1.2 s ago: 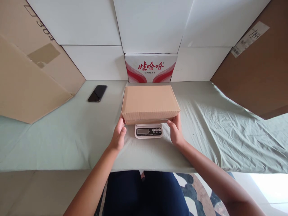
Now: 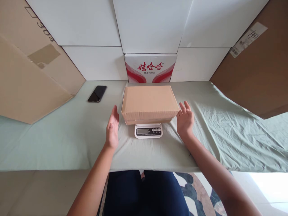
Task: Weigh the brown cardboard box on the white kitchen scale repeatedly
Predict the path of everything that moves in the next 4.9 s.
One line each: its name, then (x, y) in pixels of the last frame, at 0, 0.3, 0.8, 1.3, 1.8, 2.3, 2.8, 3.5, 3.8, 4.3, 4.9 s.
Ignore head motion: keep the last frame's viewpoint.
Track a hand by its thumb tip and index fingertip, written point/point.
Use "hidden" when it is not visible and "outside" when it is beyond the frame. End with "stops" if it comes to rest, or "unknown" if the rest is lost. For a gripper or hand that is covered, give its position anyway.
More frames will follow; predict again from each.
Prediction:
small brown cardboard box: (149, 105) (149, 105) (149, 105) (149, 105) (149, 105) (149, 89) (148, 89) stops
left hand: (111, 123)/(115, 107) (111, 122)/(116, 107) (112, 123)/(116, 107) (111, 123)/(117, 106) (116, 126)/(122, 109) (117, 101)/(127, 91) (124, 93)/(131, 90) (107, 93)/(116, 87) (113, 93)/(121, 87) (119, 93)/(124, 88) (122, 93)/(128, 89)
right hand: (186, 109)/(184, 101) (187, 109)/(184, 101) (187, 109)/(183, 101) (187, 108)/(183, 101) (180, 113)/(178, 101) unknown

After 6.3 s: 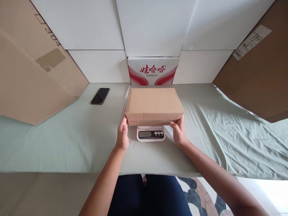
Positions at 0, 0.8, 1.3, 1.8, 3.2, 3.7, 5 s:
small brown cardboard box: (154, 107) (153, 107) (153, 107) (153, 107) (151, 91) (150, 92) (154, 99)
left hand: (123, 125)/(130, 110) (111, 124)/(117, 107) (114, 121)/(121, 107) (117, 121)/(124, 107) (127, 96)/(136, 94) (118, 94)/(126, 90) (127, 120)/(132, 105)
right hand: (170, 121)/(176, 105) (187, 115)/(192, 101) (184, 111)/(183, 102) (182, 110)/(181, 104) (165, 98)/(165, 89) (167, 96)/(170, 88) (167, 117)/(175, 98)

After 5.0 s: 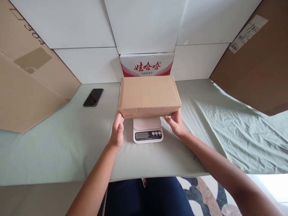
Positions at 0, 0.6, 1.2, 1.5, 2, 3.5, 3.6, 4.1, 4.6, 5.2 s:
small brown cardboard box: (149, 97) (148, 105) (148, 106) (148, 106) (148, 105) (144, 89) stops
left hand: (120, 122)/(127, 105) (118, 130)/(125, 112) (111, 130)/(114, 110) (96, 126)/(104, 109) (113, 127)/(121, 110) (117, 93)/(125, 88) (114, 93)/(122, 88) (117, 94)/(124, 89) (119, 94)/(127, 90) (121, 95)/(129, 90)
right hand: (164, 116)/(172, 96) (165, 121)/(171, 103) (178, 115)/(184, 97) (189, 107)/(192, 94) (173, 117)/(173, 100) (166, 89)/(165, 83) (167, 89)/(166, 83) (158, 94)/(159, 84) stops

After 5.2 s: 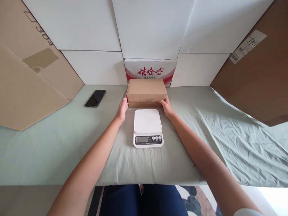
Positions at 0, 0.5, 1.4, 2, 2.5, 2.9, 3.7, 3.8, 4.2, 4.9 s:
small brown cardboard box: (146, 93) (148, 93) (149, 111) (149, 111) (149, 111) (149, 111) (147, 88) (145, 89) (145, 94) (145, 94)
left hand: (123, 97)/(132, 93) (123, 101)/(131, 93) (116, 137)/(122, 115) (116, 137)/(123, 117) (117, 138)/(123, 118) (102, 132)/(111, 113) (116, 99)/(128, 91) (118, 96)/(128, 90) (122, 97)/(129, 93) (121, 98)/(128, 93)
right hand: (159, 100)/(160, 90) (163, 100)/(161, 90) (168, 123)/(167, 111) (169, 124)/(168, 112) (167, 124)/(168, 112) (187, 115)/(188, 101) (162, 100)/(166, 86) (159, 96)/(164, 83) (160, 98)/(164, 87) (159, 99)/(161, 89)

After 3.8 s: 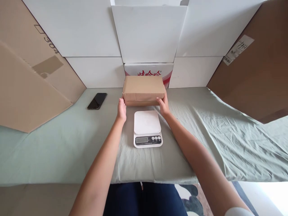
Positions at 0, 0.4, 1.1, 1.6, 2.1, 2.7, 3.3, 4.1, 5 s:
small brown cardboard box: (144, 91) (144, 95) (144, 95) (145, 92) (147, 112) (147, 112) (147, 111) (147, 111) (146, 96)
left hand: (119, 97)/(128, 92) (122, 99)/(129, 95) (122, 99)/(128, 95) (122, 103)/(126, 96) (118, 137)/(124, 117) (117, 134)/(124, 116) (106, 133)/(112, 113) (115, 134)/(124, 117) (125, 100)/(131, 96)
right hand: (157, 97)/(162, 85) (158, 99)/(162, 88) (157, 100)/(159, 90) (158, 102)/(160, 90) (166, 125)/(167, 111) (165, 125)/(167, 109) (175, 117)/(179, 103) (163, 125)/(165, 112) (159, 100)/(159, 93)

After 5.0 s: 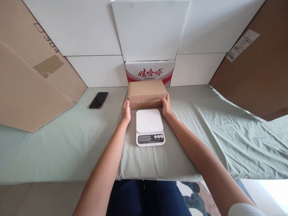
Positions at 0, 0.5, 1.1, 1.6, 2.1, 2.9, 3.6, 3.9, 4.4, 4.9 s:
small brown cardboard box: (147, 95) (147, 95) (148, 95) (150, 93) (151, 109) stops
left hand: (126, 100)/(132, 95) (116, 98)/(122, 93) (127, 100)/(133, 96) (125, 112)/(130, 100) (123, 139)/(130, 119) (121, 135)/(127, 116) (118, 133)/(125, 116) (120, 132)/(127, 116) (121, 131)/(128, 117) (122, 131)/(129, 118)
right hand: (161, 99)/(161, 92) (165, 99)/(168, 91) (161, 101)/(161, 91) (164, 109)/(166, 96) (172, 127)/(171, 112) (171, 125)/(172, 108) (178, 120)/(177, 106) (180, 117)/(177, 105) (180, 115)/(174, 105) (181, 115)/(174, 106)

